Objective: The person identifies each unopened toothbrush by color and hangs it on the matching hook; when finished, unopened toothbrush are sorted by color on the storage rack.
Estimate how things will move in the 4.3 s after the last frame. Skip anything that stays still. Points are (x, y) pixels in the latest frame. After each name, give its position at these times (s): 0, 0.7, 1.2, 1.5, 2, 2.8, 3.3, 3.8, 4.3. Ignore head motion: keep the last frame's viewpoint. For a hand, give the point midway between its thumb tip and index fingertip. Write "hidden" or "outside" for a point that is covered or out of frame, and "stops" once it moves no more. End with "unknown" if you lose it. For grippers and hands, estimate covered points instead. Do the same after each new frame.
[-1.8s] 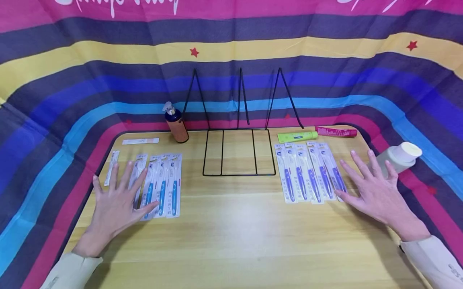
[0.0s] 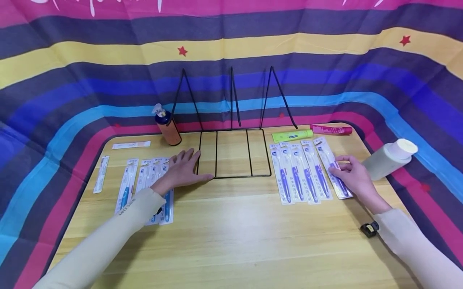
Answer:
packaged purple toothbrush: (332, 167) (288, 161) (254, 147) (241, 148) (235, 114) (231, 97) stops
right hand: (335, 165) (294, 167) (261, 157) (248, 156) (240, 119) (246, 109) (297, 138) (320, 168) (326, 167)

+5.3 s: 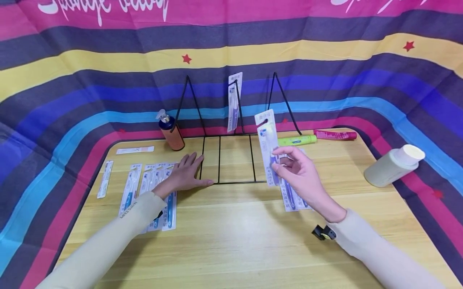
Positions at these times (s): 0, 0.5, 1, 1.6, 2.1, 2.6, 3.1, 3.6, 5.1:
packaged purple toothbrush: (270, 148) (244, 147) (238, 118) (237, 109) (237, 111) (237, 111) (237, 111) (237, 111) hidden
packaged purple toothbrush: (307, 176) (307, 176) (307, 176) (307, 176) (307, 176) (310, 182) (317, 181) (304, 179) (238, 122)
right hand: (274, 161) (250, 157) (238, 128) (246, 125) (289, 143) (314, 173) (319, 178) (306, 177) (240, 132)

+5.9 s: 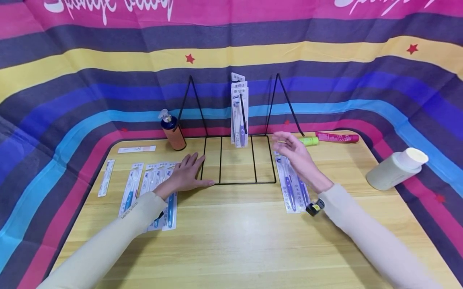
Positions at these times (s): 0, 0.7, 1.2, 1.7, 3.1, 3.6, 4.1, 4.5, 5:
packaged purple toothbrush: (300, 181) (301, 180) (307, 178) (285, 169) (241, 123) stops
right hand: (275, 141) (303, 178) (307, 175) (286, 173) (247, 138) (278, 154) (290, 181) (291, 183) (286, 180)

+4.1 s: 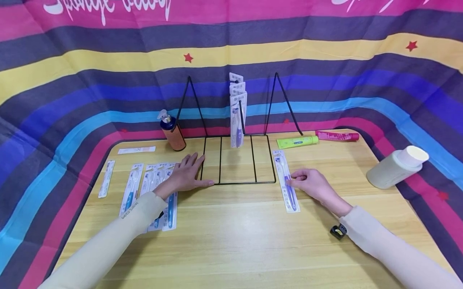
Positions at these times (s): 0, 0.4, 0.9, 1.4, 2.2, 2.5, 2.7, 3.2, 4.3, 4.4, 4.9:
packaged purple toothbrush: (287, 181) (288, 181) (284, 180) (263, 146) (241, 131) stops
packaged blue toothbrush: (132, 191) (132, 191) (132, 191) (132, 191) (132, 191) (132, 191) (132, 191) (132, 191) (130, 194) (131, 193) (135, 168)
right hand: (289, 181) (290, 182) (285, 180) (270, 160) (246, 146) (258, 146) (263, 153) (266, 165) stops

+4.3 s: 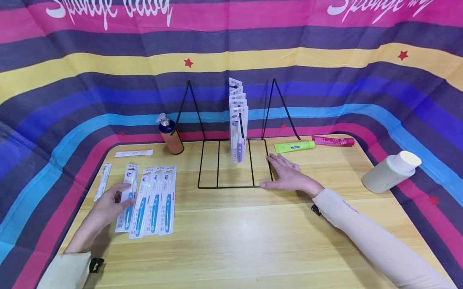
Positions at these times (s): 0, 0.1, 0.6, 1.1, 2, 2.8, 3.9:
packaged blue toothbrush: (127, 197) (128, 196) (133, 170) (160, 163) (183, 141) (191, 109) (193, 107)
left hand: (125, 192) (124, 190) (126, 171) (152, 175) (180, 155) (188, 118) (144, 172)

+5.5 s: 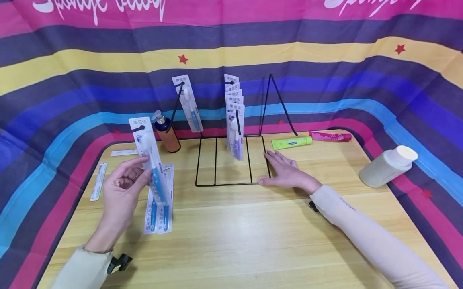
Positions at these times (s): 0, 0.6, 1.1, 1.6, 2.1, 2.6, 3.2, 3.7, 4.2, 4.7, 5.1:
packaged blue toothbrush: (150, 161) (171, 162) (181, 141) (184, 115) (186, 110) stops
packaged blue toothbrush: (153, 211) (153, 211) (153, 211) (153, 211) (153, 211) (153, 200) (144, 197) (147, 175) (157, 165) (175, 159) (182, 137)
left hand: (142, 166) (163, 171) (173, 152) (178, 123) (160, 143) (154, 189) (144, 191) (140, 175) (152, 177) (166, 169) (173, 146)

